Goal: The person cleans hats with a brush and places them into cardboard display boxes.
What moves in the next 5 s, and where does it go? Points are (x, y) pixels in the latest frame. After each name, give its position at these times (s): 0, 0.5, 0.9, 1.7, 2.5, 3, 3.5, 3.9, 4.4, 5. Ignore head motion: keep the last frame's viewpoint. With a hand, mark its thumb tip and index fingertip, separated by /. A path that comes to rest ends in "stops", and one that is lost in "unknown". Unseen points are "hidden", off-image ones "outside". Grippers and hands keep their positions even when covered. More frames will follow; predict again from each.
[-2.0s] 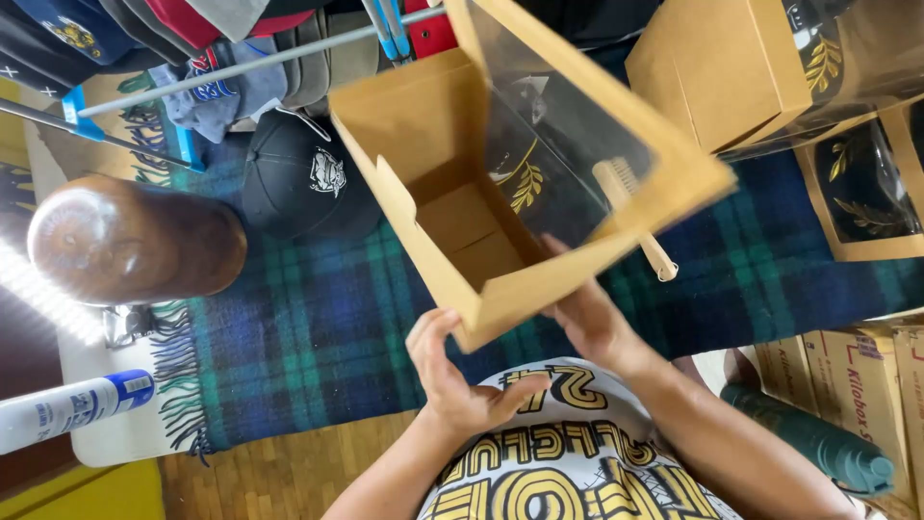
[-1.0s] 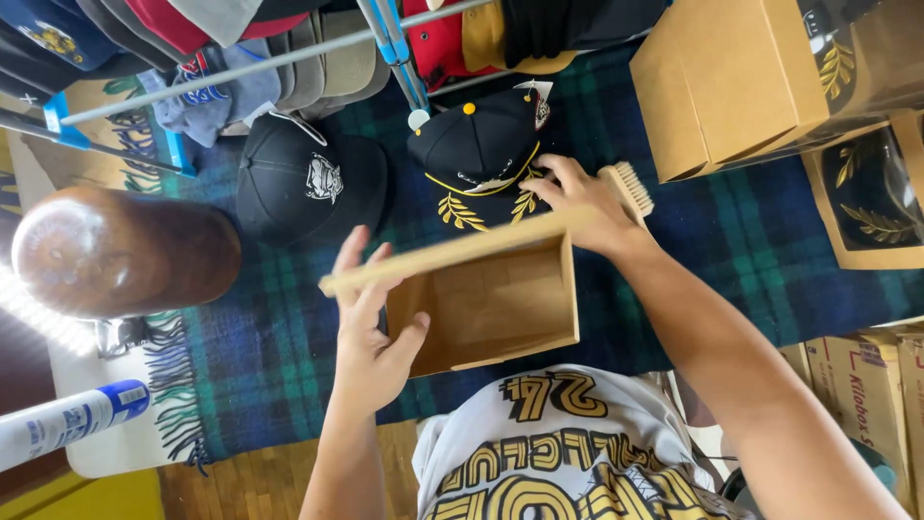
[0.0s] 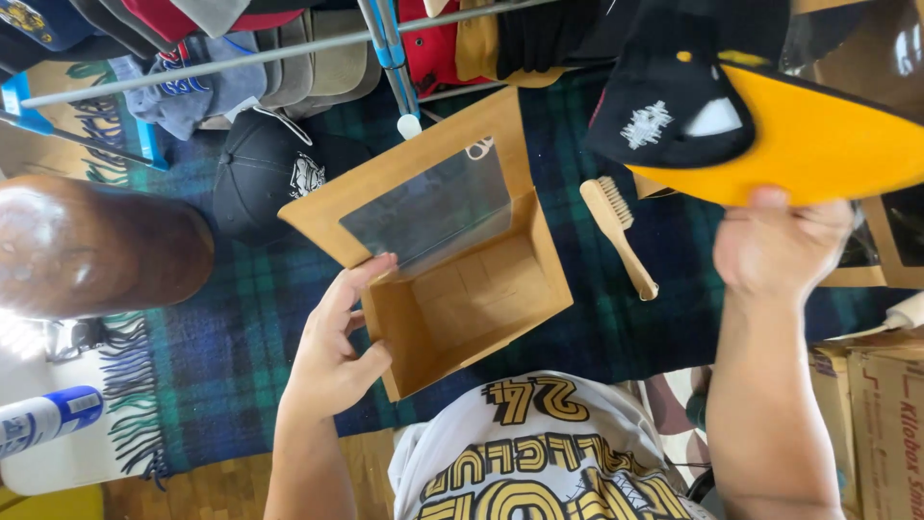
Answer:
cardboard display box with clear window: (448, 260) (484, 205) (500, 207) (506, 255) (507, 248) (518, 253) (495, 268) (497, 264) (499, 263) (510, 260)
black cap with crossed knives and gold leaves: (729, 101) (709, 208) (484, 270) (496, 266) (495, 277) (510, 276) (494, 279) (497, 284) (493, 249) (502, 255)
left hand: (388, 343)/(394, 267) (417, 293)/(441, 208) (414, 284)/(434, 207) (434, 297)/(430, 268) (449, 254)/(459, 221) (433, 336)/(446, 225) (407, 288)/(408, 222) (424, 284)/(344, 222) (425, 291)/(389, 245) (442, 325)/(424, 293)
right hand: (754, 175)/(783, 145) (800, 268)/(855, 157) (605, 316)/(596, 291) (592, 289)/(576, 285) (533, 311)/(521, 300) (593, 226)/(646, 154) (558, 267)/(572, 201) (562, 254)/(614, 179) (564, 290)/(607, 215) (567, 307)/(604, 277)

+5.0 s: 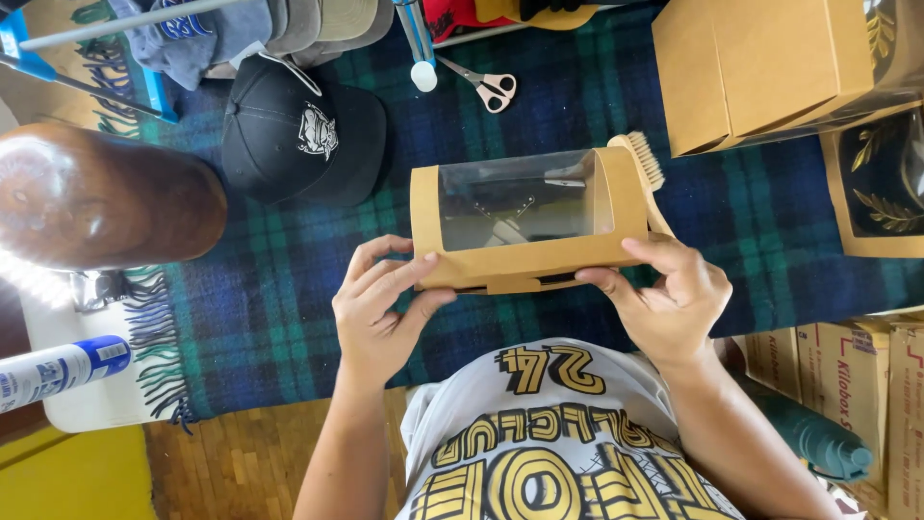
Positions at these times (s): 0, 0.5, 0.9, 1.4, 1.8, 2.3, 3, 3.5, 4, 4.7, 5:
cardboard display box with clear window: (527, 220) (515, 226) (514, 227) (517, 179) (508, 161) (508, 148) (511, 139) (514, 138) (518, 147) (509, 143) (503, 145)
black cap with crossed knives and gold leaves: (517, 211) (511, 216) (510, 220) (512, 175) (506, 160) (508, 150) (510, 141) (512, 138) (516, 147) (508, 136) (506, 142)
left hand: (453, 287)/(434, 253) (432, 284)/(430, 267) (436, 282)/(429, 273) (429, 244)/(426, 249) (448, 226)/(427, 224) (511, 225)/(518, 225) (515, 215)/(492, 216) (509, 202)/(471, 212) (518, 219)/(444, 174) (438, 165)/(386, 93) (426, 152)/(390, 97)
right hand: (586, 272)/(629, 241) (596, 267)/(600, 266) (599, 281)/(599, 279) (610, 238)/(615, 237) (594, 217)/(598, 211) (594, 206)/(597, 198) (594, 197)/(600, 190) (595, 194)/(602, 187) (588, 195)/(602, 195) (588, 173)/(593, 105) (594, 155)/(606, 71)

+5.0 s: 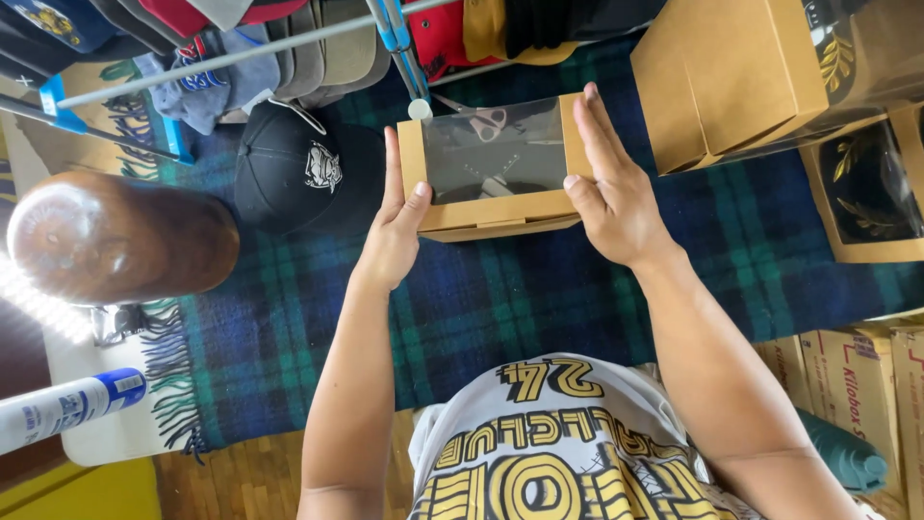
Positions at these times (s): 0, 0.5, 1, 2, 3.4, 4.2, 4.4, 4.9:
cardboard display box with clear window: (491, 169) (508, 217) (500, 210) (824, 61) (846, 50) stops
black cap with crossed knives and gold leaves: (494, 166) (508, 231) (505, 240) (895, 102) outside hidden hidden hidden
black cap with white chef skull logo and red underbrim: (308, 170) (308, 170) (308, 170) (308, 170) (308, 170) (308, 170) (297, 168) (435, 196)
left hand: (421, 179)/(388, 131) (459, 304)/(404, 222) (440, 295)/(434, 259) (665, 165)/(657, 105) (787, 138)/(748, 43) (344, 226)/(351, 234) (320, 215)/(348, 229) (429, 261)/(425, 259)
right hand: (577, 174)/(582, 99) (596, 279)/(602, 197) (586, 268)/(589, 233) outside (918, 153)/outside (521, 259)/(533, 212) (521, 259)/(533, 213) (557, 235)/(547, 227)

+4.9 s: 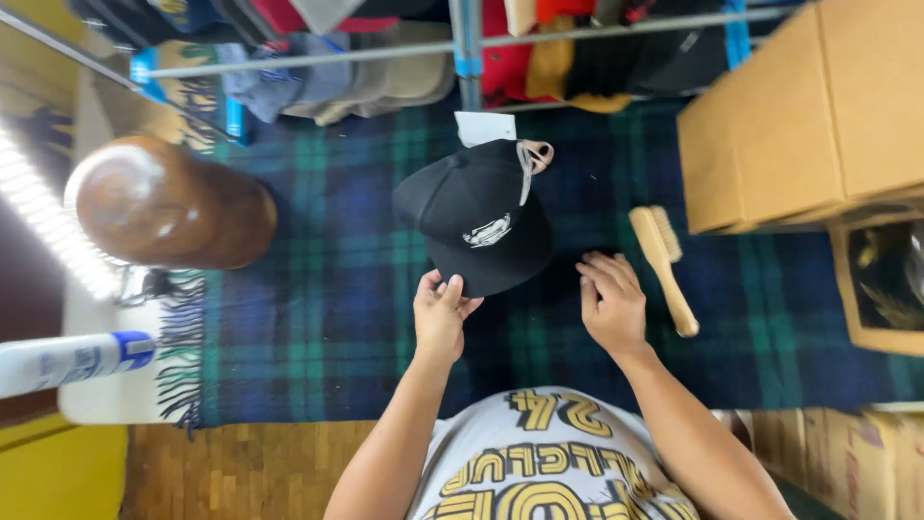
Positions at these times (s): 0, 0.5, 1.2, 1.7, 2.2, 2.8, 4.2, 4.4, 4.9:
black cap with white chef skull logo and red underbrim: (474, 217) (509, 212) (511, 211) (521, 222) (528, 236) (501, 221) (517, 207) (537, 214) (556, 249)
wooden hat brush: (663, 266) (658, 246) (638, 227) (702, 222) (627, 294) (673, 242) (466, 381) (489, 378) (680, 177)
left hand: (455, 278)/(451, 275) (503, 258)/(491, 247) (511, 266)/(498, 247) (503, 278)/(496, 251) (509, 341)/(507, 275) (497, 318)/(485, 256) (553, 336)/(531, 308) (530, 358)/(550, 330) (543, 354)/(542, 289)
right hand: (585, 273)/(577, 264) (654, 291)/(671, 267) (646, 257)/(660, 250) (704, 257)/(710, 251) (649, 318)/(673, 292) (694, 261)/(712, 253) (508, 391)/(541, 367) (545, 397)/(556, 351) (733, 223)/(728, 216)

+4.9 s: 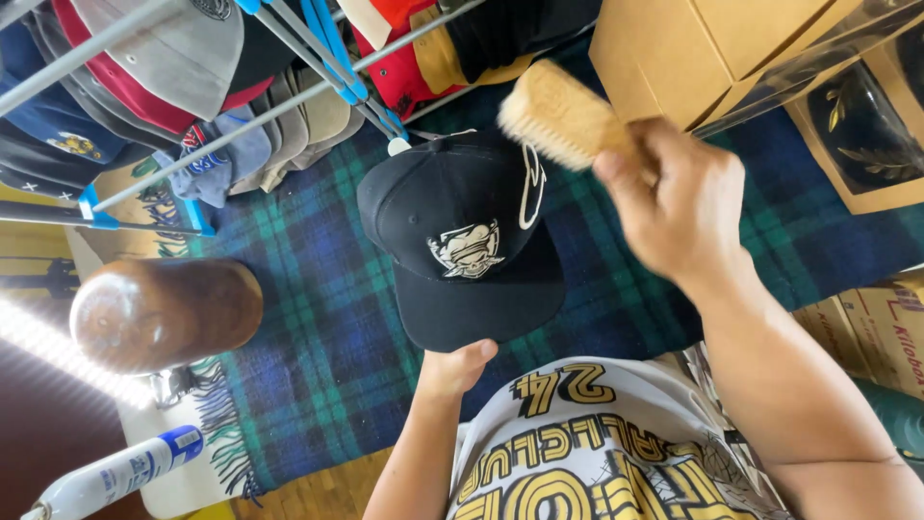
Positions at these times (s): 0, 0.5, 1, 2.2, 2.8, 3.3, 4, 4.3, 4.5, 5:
black cap with white chef skull logo and red underbrim: (462, 238) (452, 255) (457, 249) (435, 201) (409, 214) (401, 221) (432, 226) (412, 232) (432, 223) (536, 213)
wooden hat brush: (570, 123) (502, 152) (578, 96) (547, 243) (590, 198) (559, 234) (497, 288) (588, 208) (529, 301) (550, 334)
left hand: (493, 339)/(480, 276) (504, 346)/(487, 287) (444, 343)/(442, 282) (367, 277)/(407, 217) (342, 292)/(379, 234) (331, 306)/(373, 241) (360, 301)/(398, 249) (348, 310)/(382, 244) (423, 319)/(446, 269) (489, 289)/(492, 234)
right hand: (606, 156)/(619, 146) (528, 177)/(584, 173) (621, 128)/(645, 148) (560, 257)/(594, 239) (593, 218)/(639, 202) (572, 254)/(588, 240) (514, 308)/(536, 266) (601, 227)/(615, 223) (517, 331)/(537, 278) (501, 345)/(511, 277)

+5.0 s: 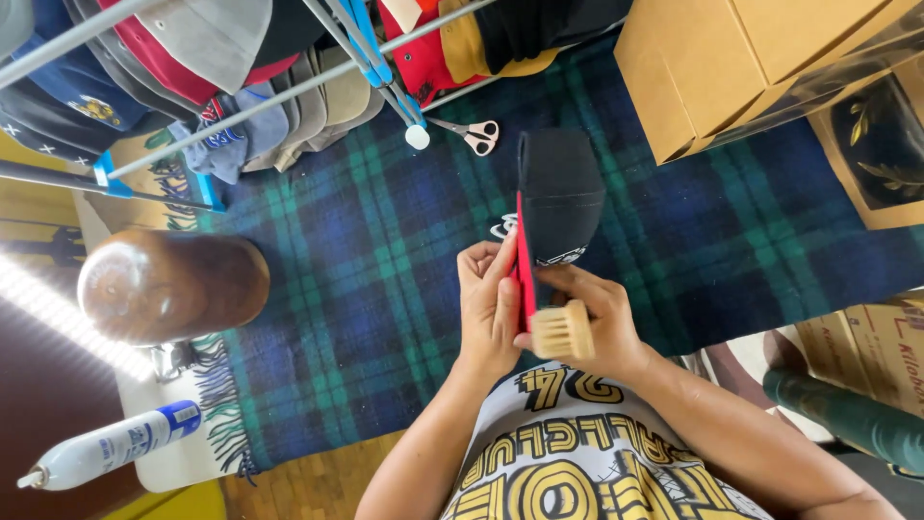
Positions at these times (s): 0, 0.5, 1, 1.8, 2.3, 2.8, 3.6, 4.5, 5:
black cap with white chef skull logo and red underbrim: (556, 209) (534, 289) (542, 247) (520, 271) (522, 270) (508, 250) (472, 242) (418, 241) (412, 240)
wooden hat brush: (562, 331) (659, 200) (763, 154) (677, 154) (649, 119) (759, 291) (732, 289) (505, 396) (561, 217)
left hand: (505, 282)/(510, 227) (530, 267)/(497, 249) (408, 270)/(385, 251) (456, 256)/(419, 212) (437, 249)/(430, 205) (408, 247)/(375, 245) (405, 244)/(403, 271) (320, 281)/(371, 231) (410, 276)/(402, 233)
right hand: (512, 339)/(527, 272) (588, 243)/(591, 236) (659, 204)/(673, 205) (601, 217)/(608, 204) (591, 193)/(596, 183) (628, 267)/(641, 268) (609, 274)/(617, 272) (498, 342)/(482, 335) (590, 260)/(593, 199)

